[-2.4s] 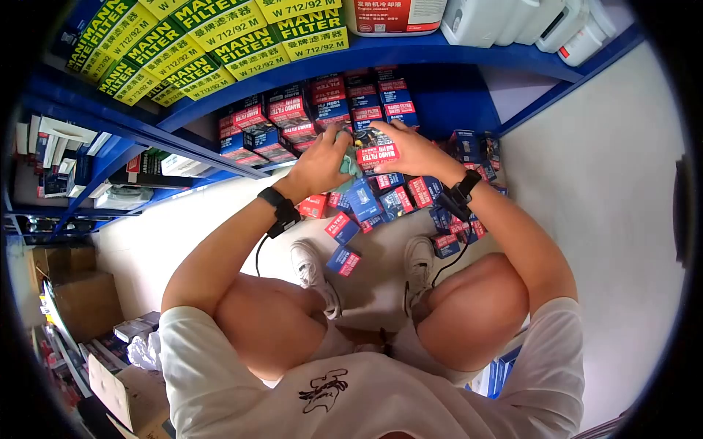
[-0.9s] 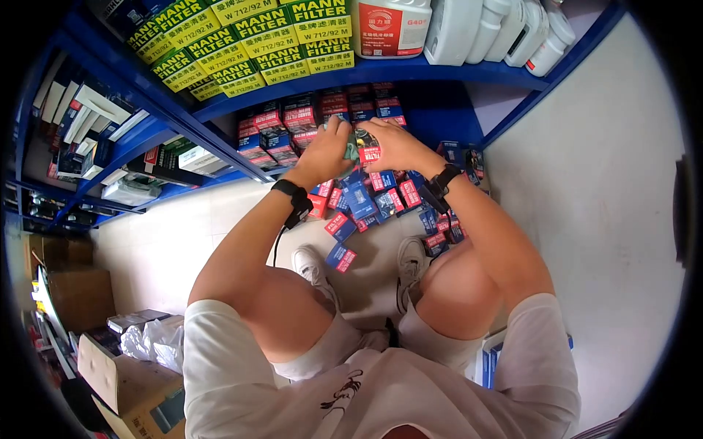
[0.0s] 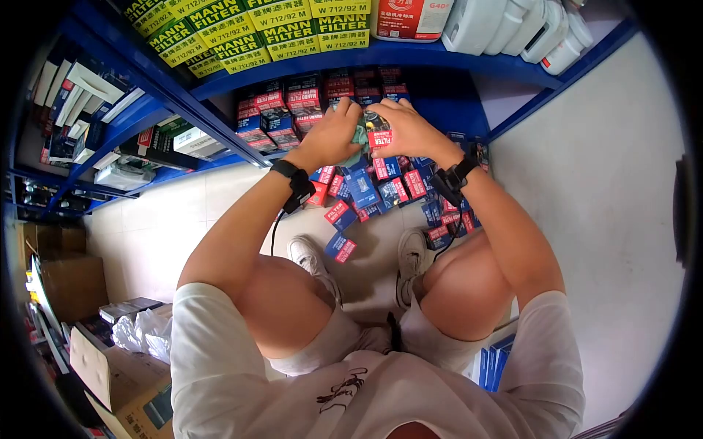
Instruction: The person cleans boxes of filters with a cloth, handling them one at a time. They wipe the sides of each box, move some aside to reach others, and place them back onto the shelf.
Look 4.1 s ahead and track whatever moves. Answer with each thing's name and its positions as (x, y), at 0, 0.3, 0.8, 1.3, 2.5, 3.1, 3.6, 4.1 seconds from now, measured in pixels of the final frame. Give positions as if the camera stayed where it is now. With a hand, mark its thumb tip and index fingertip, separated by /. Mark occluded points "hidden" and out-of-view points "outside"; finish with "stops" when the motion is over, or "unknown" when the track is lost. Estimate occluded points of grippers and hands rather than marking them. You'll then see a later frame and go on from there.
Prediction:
blue and red filter box: (378, 132) (384, 128) (383, 127) (383, 121) (389, 118) (389, 122) (384, 131) (387, 126)
right hand: (377, 153)/(369, 108) (379, 149)/(372, 104) (380, 149)/(378, 105) (378, 142)/(375, 97) (383, 141)/(385, 95) (390, 141)/(392, 95) (382, 154)/(374, 107) (383, 151)/(377, 101)

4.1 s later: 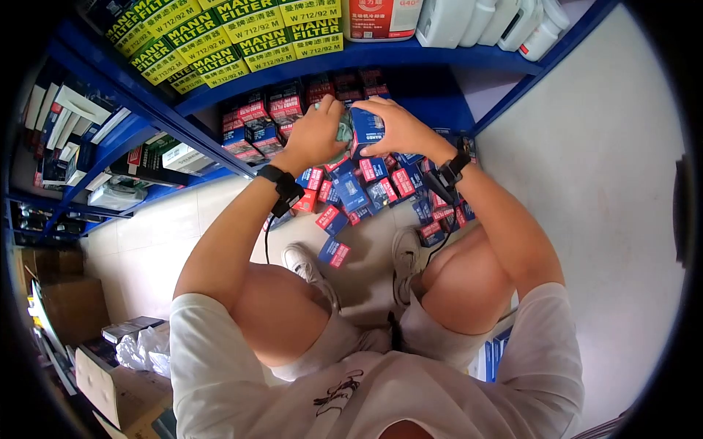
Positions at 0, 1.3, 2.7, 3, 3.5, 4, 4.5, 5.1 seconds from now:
green cleaning cloth: (344, 131) (337, 146) (339, 144) (351, 149) (329, 146) (354, 141) (348, 139) (343, 138)
left hand: (342, 140)/(342, 109) (331, 150)/(335, 120) (340, 146)/(336, 115) (351, 152)/(352, 120) (330, 148)/(326, 121) (352, 151)/(354, 119) (346, 146)/(346, 115) (340, 142)/(337, 112)
right hand: (366, 152)/(356, 103) (373, 142)/(375, 95) (365, 153)/(352, 105) (370, 146)/(359, 102) (368, 155)/(351, 107) (380, 154)/(364, 111) (375, 153)/(361, 108) (385, 151)/(361, 107)

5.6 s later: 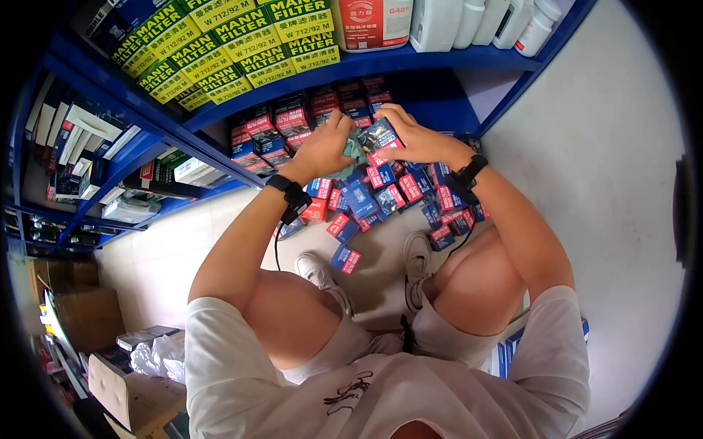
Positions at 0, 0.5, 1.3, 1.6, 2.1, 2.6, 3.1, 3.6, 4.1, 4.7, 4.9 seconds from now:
green cleaning cloth: (351, 153) (372, 153) (356, 141) (369, 148) (343, 144) (340, 146) (367, 147) (366, 147) (349, 138) (368, 150) (358, 142)
blue and red filter box: (381, 140) (388, 138) (375, 141) (381, 134) (375, 131) (368, 125) (383, 132) (381, 134) (374, 136) (388, 134) (381, 141)
left hand: (351, 155)/(351, 125) (363, 159)/(372, 129) (352, 148)/(348, 117) (364, 159)/(363, 127) (338, 154)/(336, 122) (338, 153)/(335, 119) (359, 162)/(366, 126) (360, 161)/(363, 126) (347, 147)/(342, 116) (362, 160)/(365, 125) (352, 150)/(353, 118)
right hand: (386, 162)/(377, 113) (397, 158)/(377, 109) (379, 155)/(366, 116) (384, 147)/(369, 110) (386, 146)/(374, 102) (381, 142)/(371, 96) (386, 153)/(374, 107) (381, 156)/(367, 111) (382, 153)/(367, 107) (388, 155)/(377, 111) (381, 162)/(368, 117)

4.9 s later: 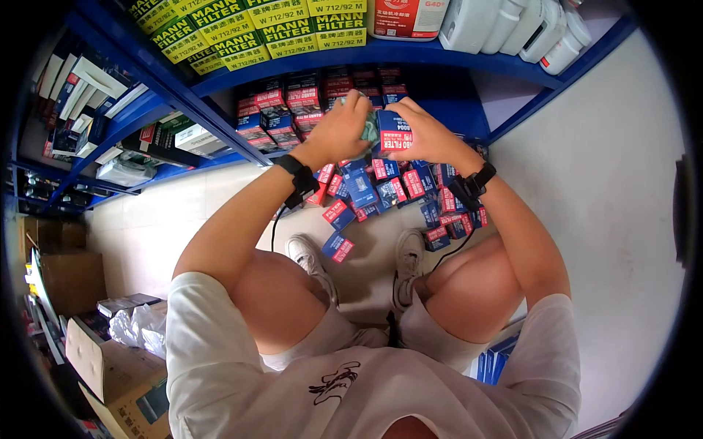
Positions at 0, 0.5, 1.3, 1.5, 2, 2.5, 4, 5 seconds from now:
green cleaning cloth: (370, 130) (375, 136) (368, 141) (369, 149) (367, 138) (371, 138) (379, 141) (388, 150)
blue and red filter box: (394, 132) (397, 131) (399, 142) (397, 137) (390, 139) (394, 136) (418, 135) (438, 121)
left hand: (363, 137)/(369, 104) (367, 145)/(376, 112) (360, 146)/(369, 115) (360, 153)/(371, 122) (363, 141)/(371, 110) (365, 142)/(372, 110) (373, 145)/(384, 115) (386, 152)/(397, 126)
right hand: (392, 153)/(385, 106) (393, 153)/(388, 104) (405, 159)/(385, 118) (394, 163)/(385, 117) (389, 159)/(382, 111) (394, 155)/(384, 107) (416, 157)/(405, 111) (441, 134)/(436, 105)

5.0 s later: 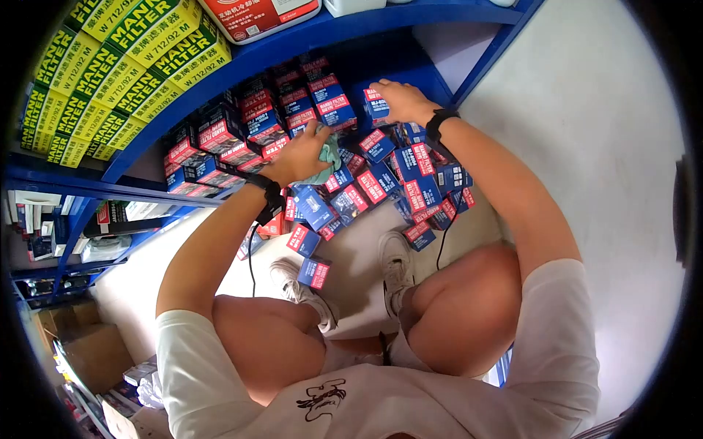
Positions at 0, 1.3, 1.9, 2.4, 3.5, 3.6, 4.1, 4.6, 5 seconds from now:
green cleaning cloth: (327, 159) (335, 167) (334, 171) (333, 172) (330, 175) (328, 176) (317, 182) (308, 182) (295, 184)
blue and red filter box: (378, 105) (366, 109) (367, 104) stops
blue and red filter box: (423, 194) (423, 194) (423, 194) (423, 194) (423, 194) (423, 194) (425, 197) (406, 209) (339, 195)
left hand: (325, 162)/(330, 128) (332, 176)/(338, 141) (328, 177)/(337, 144) (327, 177)/(337, 145) (323, 182)/(334, 149) (320, 184)/(333, 151) (311, 187)/(322, 153) (301, 189)/(312, 155) (285, 191)/(294, 158)
right hand: (390, 118)/(373, 85) (384, 121)/(371, 116) (388, 129)/(370, 111) (377, 134)/(365, 111) (397, 175)/(422, 127) (399, 182)/(422, 130) (408, 189)/(427, 137) (387, 199)/(413, 182) (328, 186)/(352, 170)

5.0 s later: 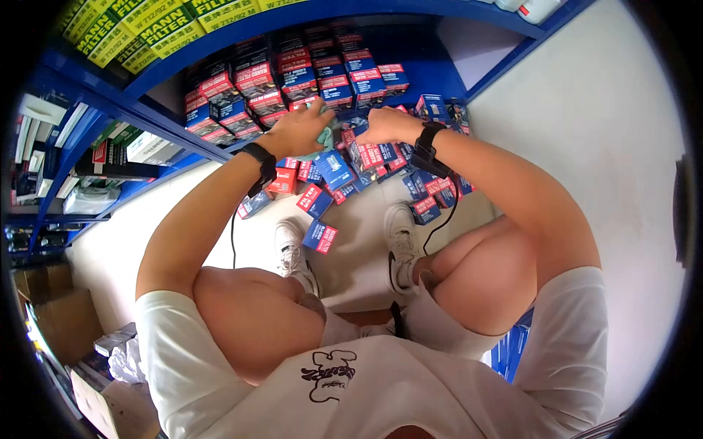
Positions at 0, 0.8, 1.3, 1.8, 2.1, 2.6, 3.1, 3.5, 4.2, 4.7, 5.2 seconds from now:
green cleaning cloth: (325, 137) (302, 151) (313, 148) (322, 138) (315, 129) (313, 126) (324, 128) (311, 128) (317, 130) (321, 125) (319, 118)
blue and red filter box: (369, 153) (347, 135) (332, 125) (333, 118) (330, 121) (329, 121) (334, 119) (326, 123) (330, 121) (333, 118) (329, 99)
left hand: (314, 143)/(329, 112) (294, 159)/(303, 127) (304, 154)/(311, 121) (316, 143)/(316, 111) (312, 133)/(310, 101) (307, 132)/(309, 99) (317, 132)/(314, 101) (306, 134)/(299, 104) (312, 135)/(307, 104) (314, 127)/(313, 96) (312, 121)/(310, 91)
right hand: (361, 142)/(382, 133) (347, 151)/(350, 106) (342, 139)/(317, 106) (335, 135)/(321, 98) (331, 142)/(318, 104) (327, 140)/(322, 101) (331, 140)/(327, 100) (329, 142)/(317, 101) (334, 142)/(319, 101) (333, 136)/(323, 96) (330, 117)/(319, 79)

